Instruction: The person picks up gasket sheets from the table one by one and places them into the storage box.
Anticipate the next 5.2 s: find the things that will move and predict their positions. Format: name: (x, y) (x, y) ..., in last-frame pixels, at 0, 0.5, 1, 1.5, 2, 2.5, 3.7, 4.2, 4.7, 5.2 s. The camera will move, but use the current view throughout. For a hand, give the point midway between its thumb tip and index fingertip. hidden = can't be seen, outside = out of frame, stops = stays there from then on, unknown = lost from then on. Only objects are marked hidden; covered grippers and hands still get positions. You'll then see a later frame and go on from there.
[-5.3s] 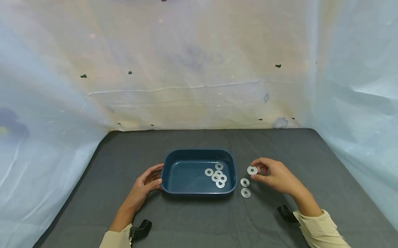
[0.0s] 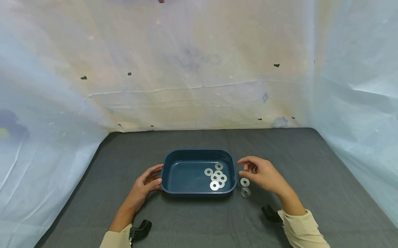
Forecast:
silver metal washer: (245, 182) (244, 182) (245, 180) (246, 180) (248, 178) (248, 178) (247, 178) (247, 173) (249, 168) (250, 165)
right hand: (238, 171) (240, 179) (242, 181) (244, 183) (244, 179) (245, 181) (245, 181) (245, 175) (246, 171) (247, 167)

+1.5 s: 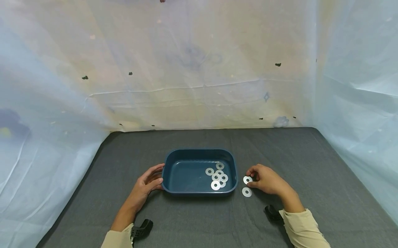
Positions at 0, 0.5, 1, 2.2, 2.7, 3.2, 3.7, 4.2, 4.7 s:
silver metal washer: (248, 180) (249, 178) (249, 178) (248, 178) (249, 172) (250, 168) (251, 165) (253, 162) (250, 162)
right hand: (245, 183) (245, 179) (246, 181) (246, 180) (246, 175) (247, 170) (248, 167) (250, 165) (247, 164)

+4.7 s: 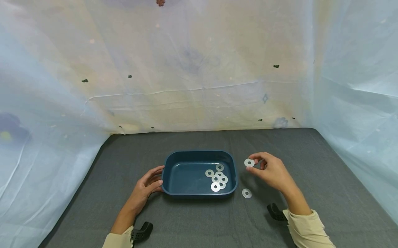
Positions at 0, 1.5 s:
silver metal washer: (249, 163) (234, 169)
right hand: (246, 165) (231, 171)

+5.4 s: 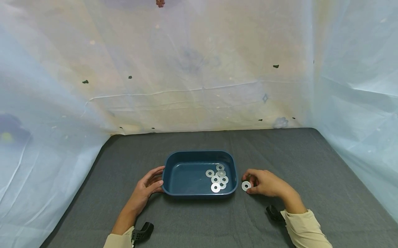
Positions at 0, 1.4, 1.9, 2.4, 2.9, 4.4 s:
silver metal washer: (246, 186) (247, 183) (247, 177) (248, 173) (249, 171) (239, 166)
right hand: (243, 187) (244, 186) (245, 181) (245, 176) (246, 174) (235, 170)

